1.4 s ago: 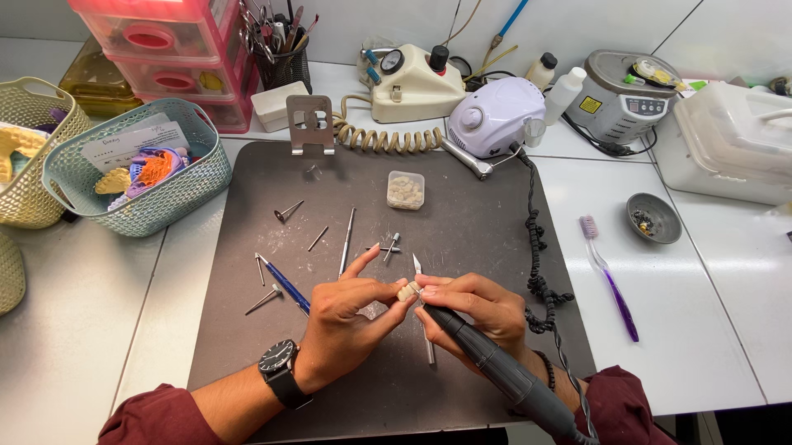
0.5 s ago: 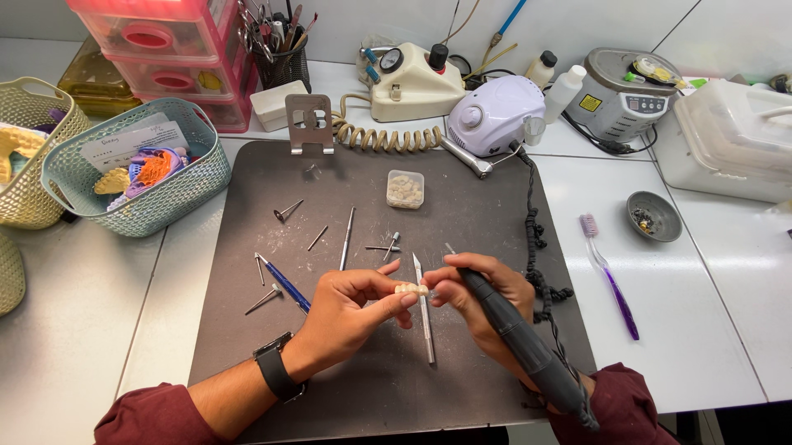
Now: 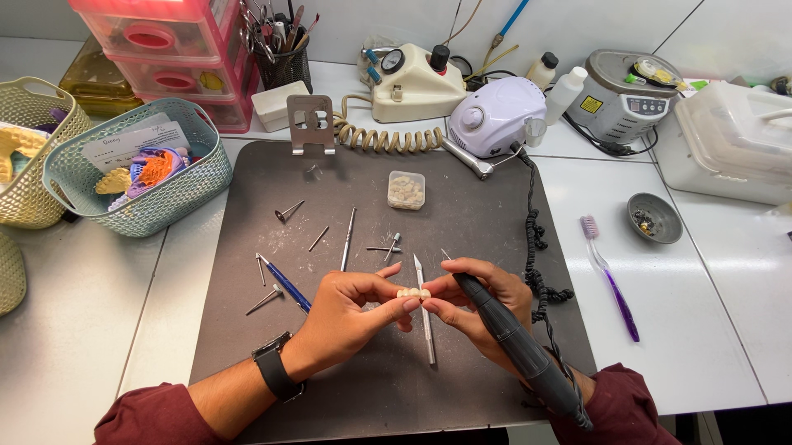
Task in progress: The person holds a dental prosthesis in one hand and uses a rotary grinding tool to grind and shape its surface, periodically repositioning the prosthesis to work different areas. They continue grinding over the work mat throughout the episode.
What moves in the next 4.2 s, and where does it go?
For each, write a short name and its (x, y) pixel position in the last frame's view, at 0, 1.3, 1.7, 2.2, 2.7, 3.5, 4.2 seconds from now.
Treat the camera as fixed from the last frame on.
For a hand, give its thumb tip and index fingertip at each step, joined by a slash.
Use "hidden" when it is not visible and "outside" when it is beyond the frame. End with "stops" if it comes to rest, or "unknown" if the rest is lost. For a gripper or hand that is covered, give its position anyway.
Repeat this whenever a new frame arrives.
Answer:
black rotary grinder handpiece: (516, 342) (509, 354) (506, 353) (506, 355) (536, 352) (519, 363) (521, 363)
right hand: (436, 301)/(445, 262) (434, 308)/(446, 271) (432, 309)/(443, 270) (431, 310)/(438, 273) (443, 313)/(445, 290) (430, 319)/(437, 300) (432, 320)/(436, 300)

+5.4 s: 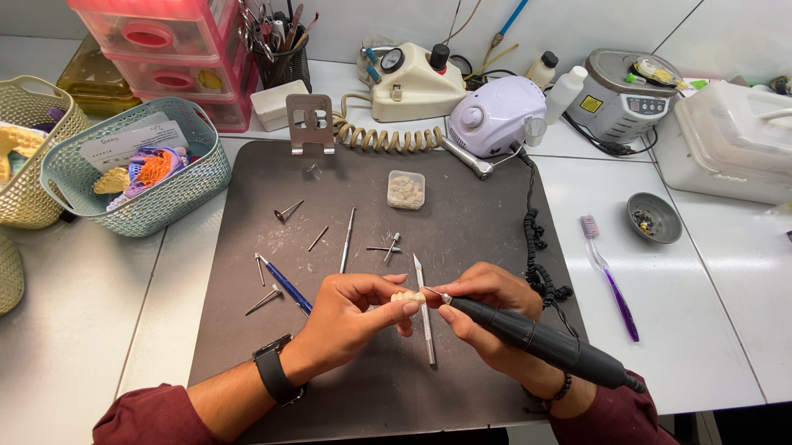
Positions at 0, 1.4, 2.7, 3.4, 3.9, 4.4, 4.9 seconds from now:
ivory dental bridge: (408, 297) (405, 296) (404, 297) (402, 297) (402, 297) (397, 267) (391, 254)
black rotary grinder handpiece: (538, 340) (517, 357) (512, 364) (515, 361) (516, 355) (529, 296) (521, 283)
left hand: (412, 306)/(417, 308) (408, 303)/(410, 306) (408, 306)/(406, 303) (406, 306)/(405, 303) (406, 305)/(404, 304) (397, 278)/(404, 257) (392, 263)/(397, 247)
right hand: (445, 308)/(447, 292) (431, 312)/(432, 291) (428, 317)/(429, 295) (426, 319)/(428, 296) (426, 318)/(428, 294) (453, 262)/(448, 252) (451, 254)/(446, 239)

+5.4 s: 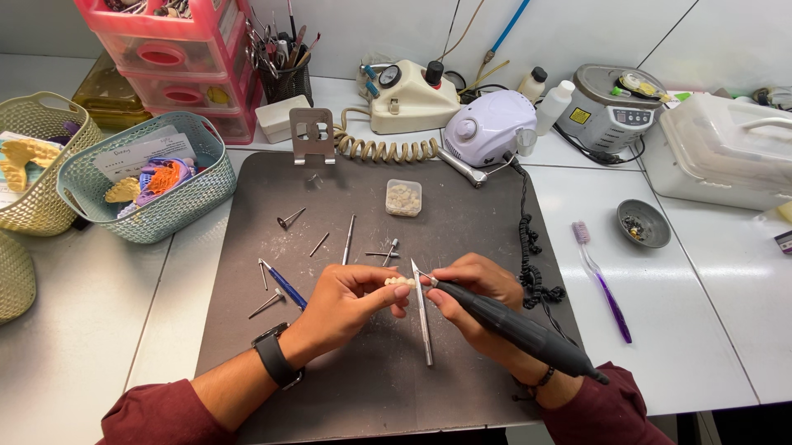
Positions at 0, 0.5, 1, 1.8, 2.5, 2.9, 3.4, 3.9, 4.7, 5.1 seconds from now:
black rotary grinder handpiece: (515, 329) (520, 329) (500, 369) (499, 364) (512, 354) (501, 359) (513, 351) (506, 352) (504, 357) (510, 353)
left hand: (401, 290)/(410, 288) (404, 297)/(413, 293) (407, 306)/(411, 294) (404, 303)/(411, 294) stops
right hand: (435, 291)/(435, 276) (436, 300)/(435, 284) (425, 316)/(430, 297) (421, 321)/(426, 298) (429, 314)/(433, 294) (423, 318)/(428, 297) (430, 310)/(431, 290) (424, 317)/(425, 296) (424, 319)/(427, 296) (428, 311)/(432, 291)

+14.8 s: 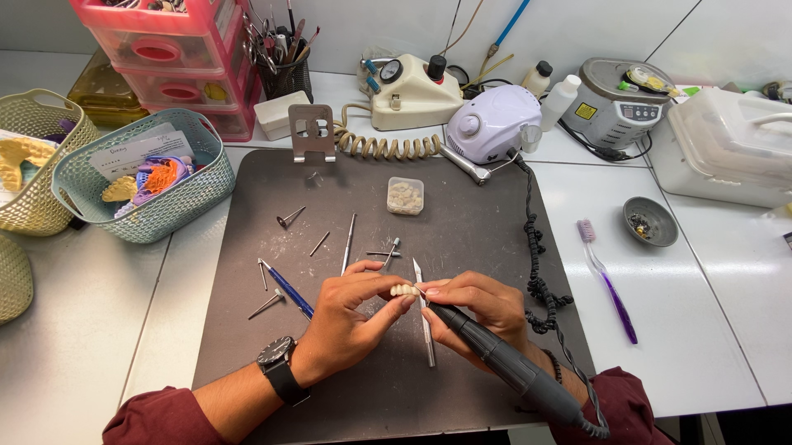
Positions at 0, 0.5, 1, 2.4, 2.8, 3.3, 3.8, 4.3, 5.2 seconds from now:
black rotary grinder handpiece: (505, 360) (511, 356) (509, 357) (518, 346) (510, 355) (512, 352) (512, 352) (517, 347) (523, 347)

